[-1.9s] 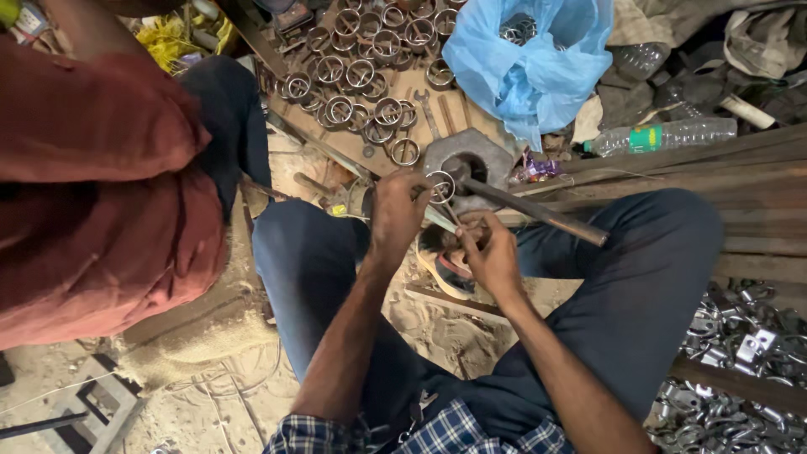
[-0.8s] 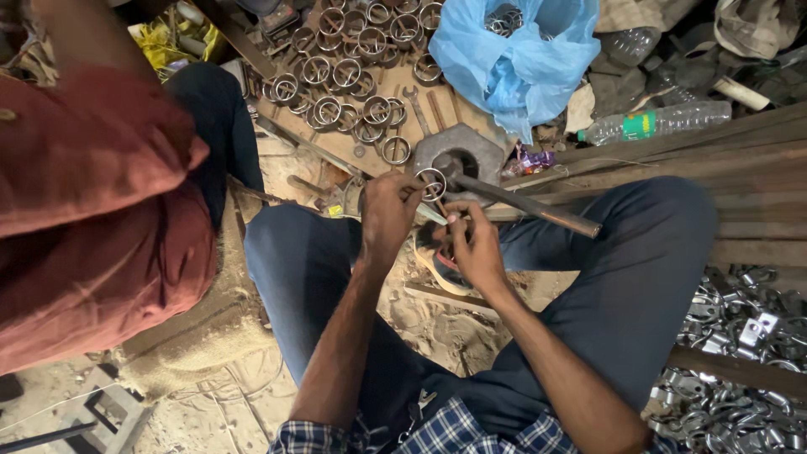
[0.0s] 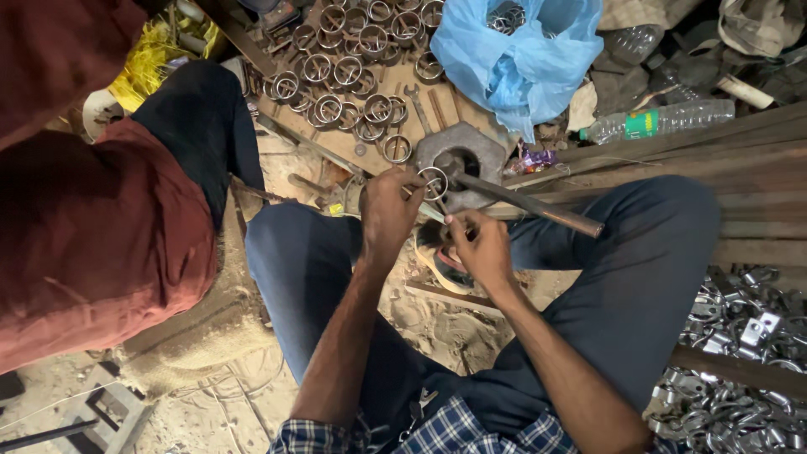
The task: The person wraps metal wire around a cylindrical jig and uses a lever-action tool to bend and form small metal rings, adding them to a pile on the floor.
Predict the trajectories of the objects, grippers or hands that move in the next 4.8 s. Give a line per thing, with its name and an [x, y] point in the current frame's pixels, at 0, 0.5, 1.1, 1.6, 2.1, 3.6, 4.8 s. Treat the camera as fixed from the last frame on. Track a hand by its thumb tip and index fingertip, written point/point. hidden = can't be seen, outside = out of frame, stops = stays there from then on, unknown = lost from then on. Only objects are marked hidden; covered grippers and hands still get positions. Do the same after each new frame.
metal ring with pin: [431, 184] [430, 185] [430, 185] [429, 185] [428, 184] [407, 160] outside
left hand: [424, 190]/[422, 182] [424, 189]/[422, 180] [421, 189]/[422, 180] [424, 188]/[422, 180] [424, 186]/[421, 176] [399, 169]/[398, 160] outside
right hand: [449, 218]/[452, 222] [448, 217]/[448, 219] [446, 215]/[448, 212] [446, 213]/[449, 207] [443, 215]/[448, 211] [452, 214]/[450, 207] [467, 194]/[471, 163]

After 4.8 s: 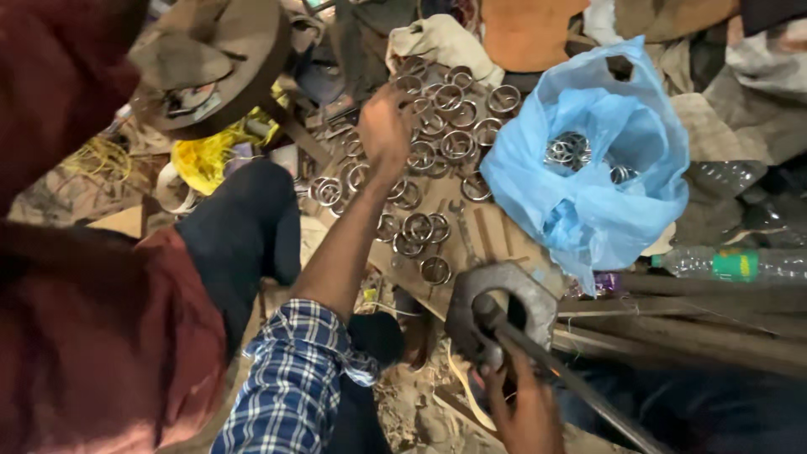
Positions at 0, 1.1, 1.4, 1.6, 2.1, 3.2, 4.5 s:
stack of shiny metal rings: hidden hidden hidden hidden hidden [502, 221] [477, 318]
left hand: [411, 108]/[410, 97] [419, 126]/[419, 118] [419, 241]/[419, 218] [443, 342]/[438, 311] [427, 327]/[425, 305] [441, 273]/[451, 243] [476, 285]/[511, 273]
right hand: [491, 370]/[502, 332] [490, 377]/[499, 335] [470, 396]/[466, 364] [525, 407]/[522, 389] [551, 150]/[550, 137] [521, 222]/[526, 210] [486, 337]/[492, 329]

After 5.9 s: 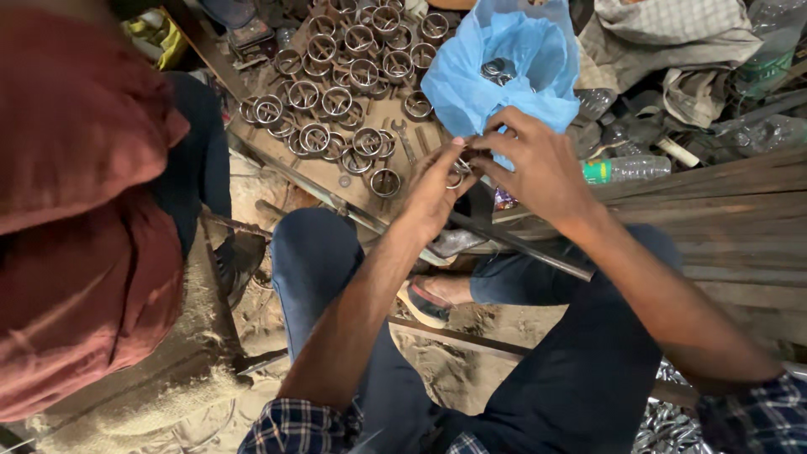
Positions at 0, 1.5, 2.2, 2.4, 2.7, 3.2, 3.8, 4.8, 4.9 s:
stack of shiny metal rings: [458, 172] [408, 174] [410, 164] [412, 167] [420, 184] [439, 210] [458, 227] [453, 214] [451, 211]
left hand: [458, 142]/[473, 143] [396, 152]/[416, 153] [402, 146]/[419, 147] [404, 150]/[417, 149] [411, 163]/[425, 161] [426, 193]/[445, 181] [453, 209]/[473, 194] [445, 199]/[459, 190] [445, 197]/[456, 190]
right hand: [478, 166]/[475, 144] [487, 66]/[486, 57] [476, 69]/[491, 47] [483, 60]/[488, 56] [507, 61]/[512, 64] [446, 235]/[443, 207] [474, 229]/[467, 205] [558, 100]/[569, 102] [562, 56]/[573, 55]

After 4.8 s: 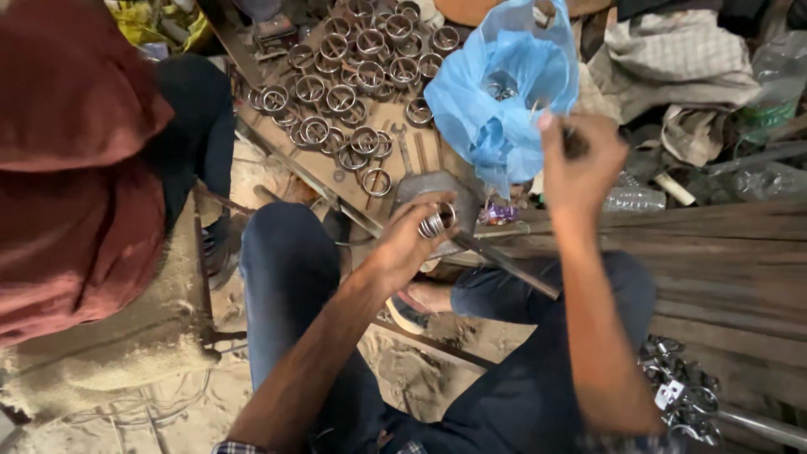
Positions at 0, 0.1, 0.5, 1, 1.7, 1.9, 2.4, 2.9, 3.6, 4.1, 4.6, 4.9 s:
stack of shiny metal rings: [436, 222] [435, 219] [434, 216] [435, 222] [443, 223] [440, 223] [433, 219] [428, 227] [465, 241] [470, 242] [474, 243] [452, 245]
left hand: [430, 207]/[445, 199] [430, 205]/[442, 199] [422, 200]/[442, 191] [432, 205]/[456, 195] [438, 210]/[458, 195] [433, 209]/[452, 196] [426, 210]/[436, 198] [413, 203]/[439, 207] [468, 220]/[485, 220] [477, 221]/[487, 228] [472, 223]/[483, 221] [449, 224]/[471, 233]
right hand: [546, 121]/[557, 124] [554, 79]/[565, 79] [493, 204]/[490, 195] [452, 224]/[453, 213] [459, 217]/[466, 206] [461, 214]/[466, 205] [521, 95]/[530, 92] [450, 234]/[455, 233] [463, 259]/[471, 259] unknown

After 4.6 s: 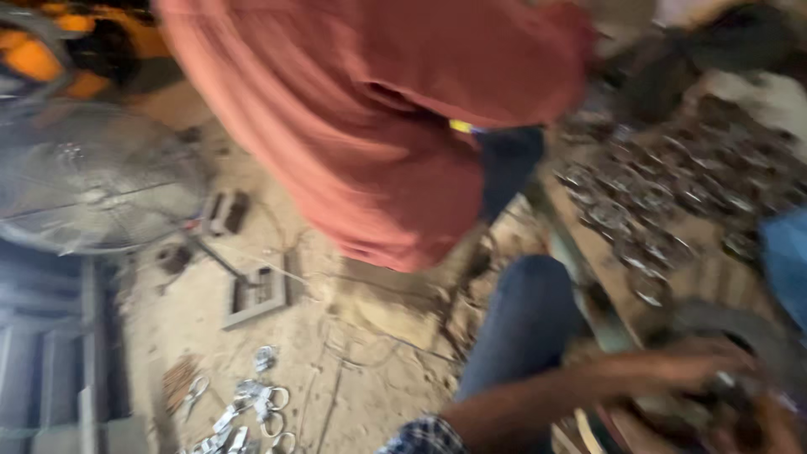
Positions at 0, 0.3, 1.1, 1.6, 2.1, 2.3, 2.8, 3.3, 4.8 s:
stack of shiny metal rings: [724, 380] [704, 362] [720, 365] [708, 340] [724, 352] [728, 356] [733, 369] [745, 362] [745, 363]
left hand: [732, 357]/[747, 365] [712, 339]/[734, 365] [713, 386]/[736, 358] [713, 360]/[740, 324] [724, 374]/[772, 337] [726, 379]/[776, 342] [724, 395]/[793, 357] [716, 386]/[782, 334] [730, 378]/[772, 345]
right hand: [767, 395]/[734, 408] outside/[694, 370] [798, 371]/[680, 360] [781, 369]/[726, 346] [747, 363]/[724, 339] [746, 367]/[717, 344] [724, 378]/[722, 356] [741, 381]/[749, 350] [733, 378]/[741, 347]

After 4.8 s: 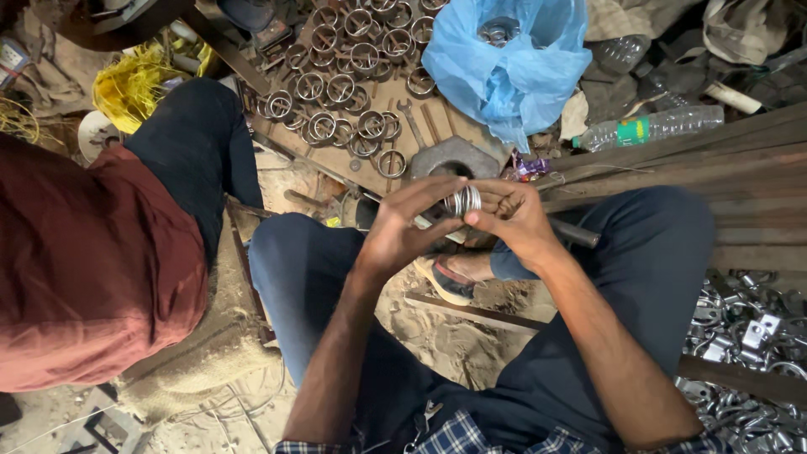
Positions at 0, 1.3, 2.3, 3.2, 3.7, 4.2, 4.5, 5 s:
stack of shiny metal rings: [464, 202] [463, 204] [461, 219] [452, 215] [444, 219] [444, 223] [440, 230] [451, 215]
left hand: [460, 225]/[461, 180] [458, 230]/[462, 183] [463, 242]/[475, 199] [450, 206]/[463, 217] [455, 211]/[468, 206] [432, 182]/[459, 181] [425, 177]/[467, 195] [447, 197]/[460, 183]
right hand: [467, 218]/[462, 185] [466, 218]/[461, 188] [465, 225]/[457, 212] [453, 236]/[449, 185] [455, 236]/[451, 194] [449, 243]/[444, 203] [442, 252]/[434, 210] [452, 235]/[450, 190]

